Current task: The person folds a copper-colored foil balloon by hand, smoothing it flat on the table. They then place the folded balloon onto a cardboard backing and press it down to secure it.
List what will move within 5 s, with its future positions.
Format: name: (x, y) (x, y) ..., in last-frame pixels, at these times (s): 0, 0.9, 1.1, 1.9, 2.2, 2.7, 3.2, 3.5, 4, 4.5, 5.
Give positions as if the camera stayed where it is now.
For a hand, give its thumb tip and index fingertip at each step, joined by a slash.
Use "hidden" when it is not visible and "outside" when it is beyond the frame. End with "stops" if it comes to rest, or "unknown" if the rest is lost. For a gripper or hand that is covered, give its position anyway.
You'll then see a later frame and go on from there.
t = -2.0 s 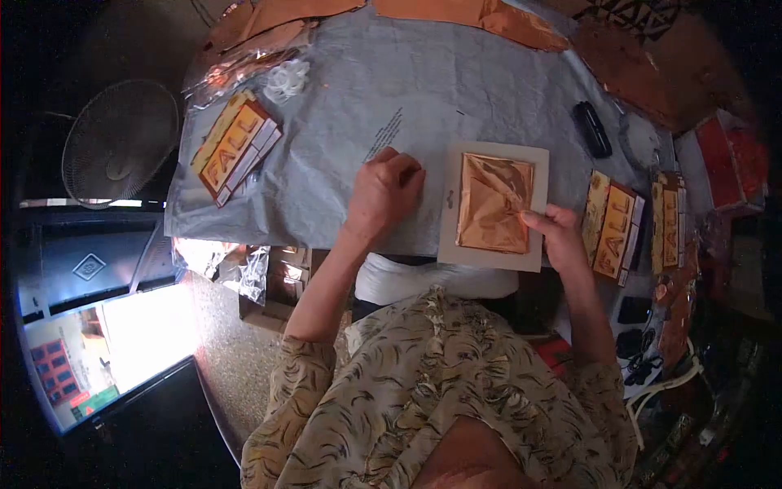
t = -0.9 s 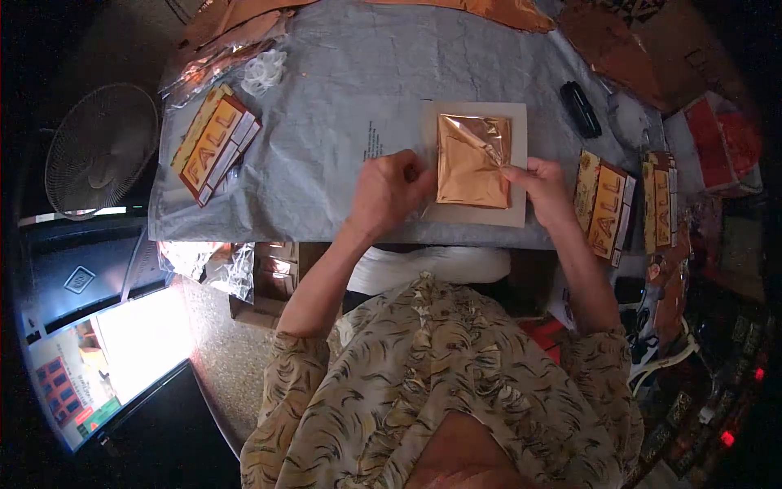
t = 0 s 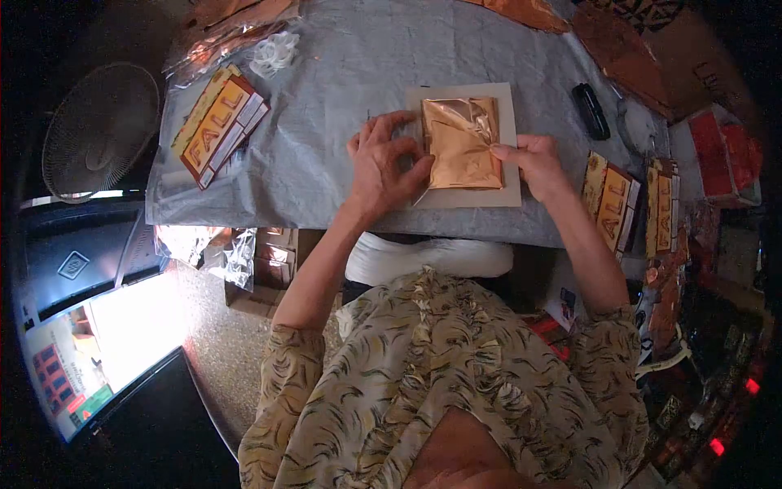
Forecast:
folded copper foil balloon with cardboard backing: (463, 144) (449, 142) (440, 145) (428, 134) (424, 132) (420, 134) (423, 133) (418, 129) (428, 136) stops
clear plastic bag with printed text: (368, 143) (365, 143) (360, 148) (354, 138) (351, 135) (359, 136) (370, 135) (379, 134) (400, 136) (419, 139) (420, 142)
left hand: (425, 165)/(418, 161) (412, 153)/(406, 103) (413, 165)/(406, 111) (406, 164)/(390, 108) (401, 162)/(379, 107) (406, 164)/(379, 100) (395, 197)/(385, 106) (398, 198)/(389, 103) (418, 199)/(405, 108) (466, 137)/(474, 93) (455, 128)/(464, 87)
right hand: (493, 149)/(490, 148) (482, 150)/(478, 150) (472, 150)/(469, 150) (457, 139)/(458, 139) (456, 136)/(454, 136) (450, 135)/(447, 138) (455, 136)/(452, 137) (450, 131)/(447, 132) (490, 146)/(502, 151) (623, 151)/(627, 150) (593, 169)/(594, 161)

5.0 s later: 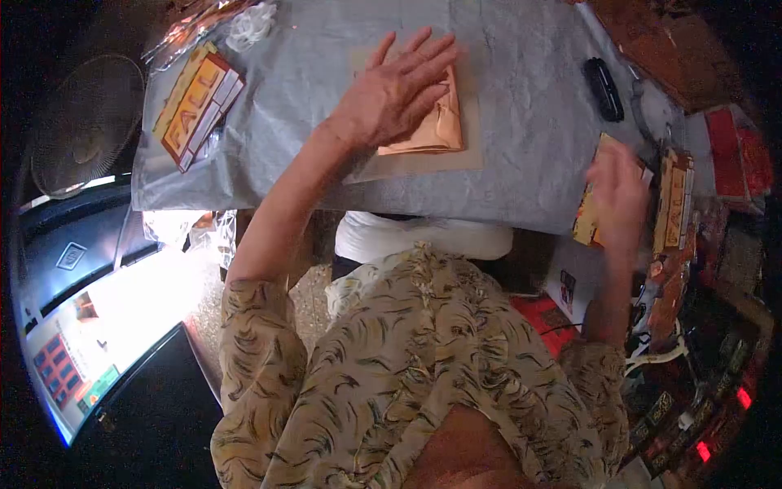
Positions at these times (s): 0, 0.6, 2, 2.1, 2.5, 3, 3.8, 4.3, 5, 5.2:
left hand: (444, 98)/(455, 52) (446, 122)/(446, 74) (450, 132)/(447, 75) (451, 131)/(448, 75) (450, 132)/(448, 74) (453, 143)/(449, 73) (457, 143)/(451, 70) (457, 144)/(445, 61) (453, 159)/(439, 60) (453, 159)/(437, 61)
right hand: (604, 154)/(605, 144) (470, 180)/(470, 170) (455, 176)/(459, 170) (456, 176)/(460, 169) (463, 182)/(465, 175) (460, 180)/(464, 174) (553, 111)/(555, 92) (455, 95)/(454, 65) (464, 100)/(487, 69) (463, 82)/(470, 90)

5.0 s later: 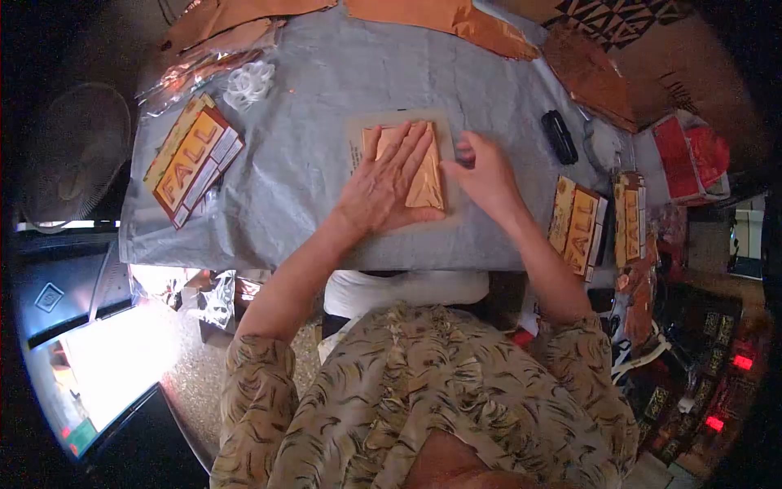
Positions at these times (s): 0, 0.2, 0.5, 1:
right hand: (445, 165)/(463, 135) (445, 149)/(450, 155) (438, 164)/(446, 172) (435, 170)/(441, 180)

